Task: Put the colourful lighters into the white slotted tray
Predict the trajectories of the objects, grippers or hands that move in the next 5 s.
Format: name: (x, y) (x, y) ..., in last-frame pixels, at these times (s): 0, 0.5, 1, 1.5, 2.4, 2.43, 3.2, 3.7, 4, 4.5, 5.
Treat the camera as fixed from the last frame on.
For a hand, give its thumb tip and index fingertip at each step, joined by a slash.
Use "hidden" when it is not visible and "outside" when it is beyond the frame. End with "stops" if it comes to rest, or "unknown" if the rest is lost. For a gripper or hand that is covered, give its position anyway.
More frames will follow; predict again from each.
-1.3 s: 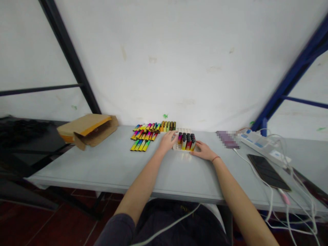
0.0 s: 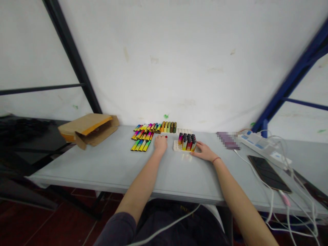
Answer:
red and yellow lighter: (166, 137) (167, 133) (165, 134) (162, 133) (160, 132) (160, 132) (176, 136) (180, 139) stops
green and yellow lighter: (147, 146) (147, 146) (147, 146) (147, 146) (147, 146) (147, 146) (147, 146) (147, 146) (147, 146) (147, 146) (154, 145)
left hand: (165, 138)/(164, 138) (169, 132)/(171, 132) (168, 131)/(168, 133) (164, 131)/(165, 134) (164, 131)/(163, 132) (165, 131)/(163, 132) (176, 136)/(176, 131) (179, 141)/(182, 136) (179, 140)/(181, 136) (174, 139)/(177, 135) (156, 149)/(153, 148)

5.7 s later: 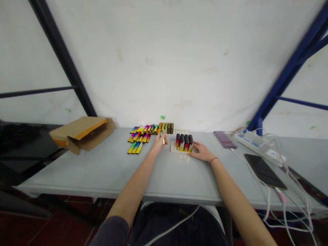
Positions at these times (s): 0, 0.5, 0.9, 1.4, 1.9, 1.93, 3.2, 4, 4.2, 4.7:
green and yellow lighter: (164, 139) (160, 138) (158, 138) (158, 138) (174, 140) (176, 142) (178, 144) stops
grey and yellow lighter: (139, 148) (139, 148) (139, 148) (139, 148) (139, 148) (139, 148) hidden (158, 139) (158, 138) (166, 141)
blue and yellow lighter: (135, 148) (135, 148) (135, 148) (135, 148) (135, 148) (135, 148) hidden (153, 138) stops
green and yellow lighter: (131, 148) (131, 148) (131, 148) (131, 148) (131, 148) (131, 148) hidden (148, 140) stops
left hand: (167, 129)/(165, 133) (158, 130)/(160, 139) (156, 132)/(158, 138) (155, 134)/(159, 139) (176, 136)/(177, 136) (177, 137)/(178, 136) (143, 141)/(139, 138) (159, 143)/(157, 138) (158, 141)/(157, 136) (167, 142)/(165, 143)

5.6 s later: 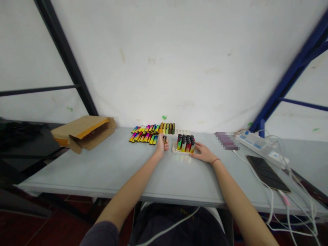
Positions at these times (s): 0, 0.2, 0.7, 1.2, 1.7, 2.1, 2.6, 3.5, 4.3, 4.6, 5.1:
grey and yellow lighter: (165, 139) (164, 139) (163, 139) (164, 139) (173, 141) (175, 143) (179, 145) stops
blue and yellow lighter: (155, 139) (155, 139) (155, 139) (155, 139) (155, 139) (155, 139) (155, 139) (155, 138) (165, 139) stops
left hand: (163, 133)/(166, 141) (163, 134)/(164, 142) (161, 135)/(164, 142) (163, 133)/(166, 140) (175, 138)/(174, 137) (178, 142)/(176, 139) (180, 145)/(180, 142) (160, 142)/(158, 140) (165, 132)/(166, 137) (161, 133)/(164, 141) (161, 132)/(163, 140)

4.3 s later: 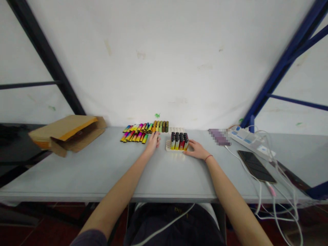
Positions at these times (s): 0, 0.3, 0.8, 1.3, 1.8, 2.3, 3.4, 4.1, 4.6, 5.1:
blue and yellow lighter: (158, 138) (155, 138) (155, 137) (157, 135) (167, 135) (169, 137) stops
green and yellow lighter: (145, 139) (145, 139) (145, 139) (145, 139) (145, 139) (145, 139) (155, 134) (159, 133) (157, 135) (155, 136)
left hand: (158, 130)/(159, 135) (154, 132)/(157, 140) (154, 131)/(156, 139) (155, 129)/(159, 134) (169, 134)/(169, 132) (170, 136)/(171, 132) (157, 136)/(157, 136) (158, 128)/(160, 136) unknown

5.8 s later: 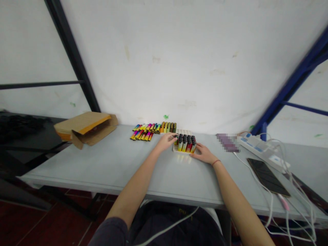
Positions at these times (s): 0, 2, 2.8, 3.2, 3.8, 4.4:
purple and yellow lighter: hidden (165, 136) (161, 136) (161, 136) (170, 136) (175, 141)
left hand: (177, 139)/(178, 137) (164, 126)/(166, 132) (158, 131)/(161, 136) (157, 129)/(162, 136) (173, 134)/(172, 132) (177, 142)/(177, 137)

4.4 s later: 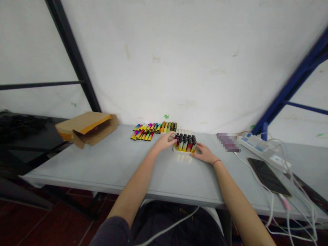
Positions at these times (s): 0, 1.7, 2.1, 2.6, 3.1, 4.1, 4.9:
red and yellow lighter: (150, 137) (166, 136) (164, 135) (164, 136) (163, 137) (175, 141) (175, 142)
left hand: (178, 142)/(178, 136) (165, 127)/(166, 132) (162, 130)/(166, 136) (162, 130)/(166, 135) (159, 130)/(164, 136) (177, 139)/(178, 136) (161, 133)/(162, 130)

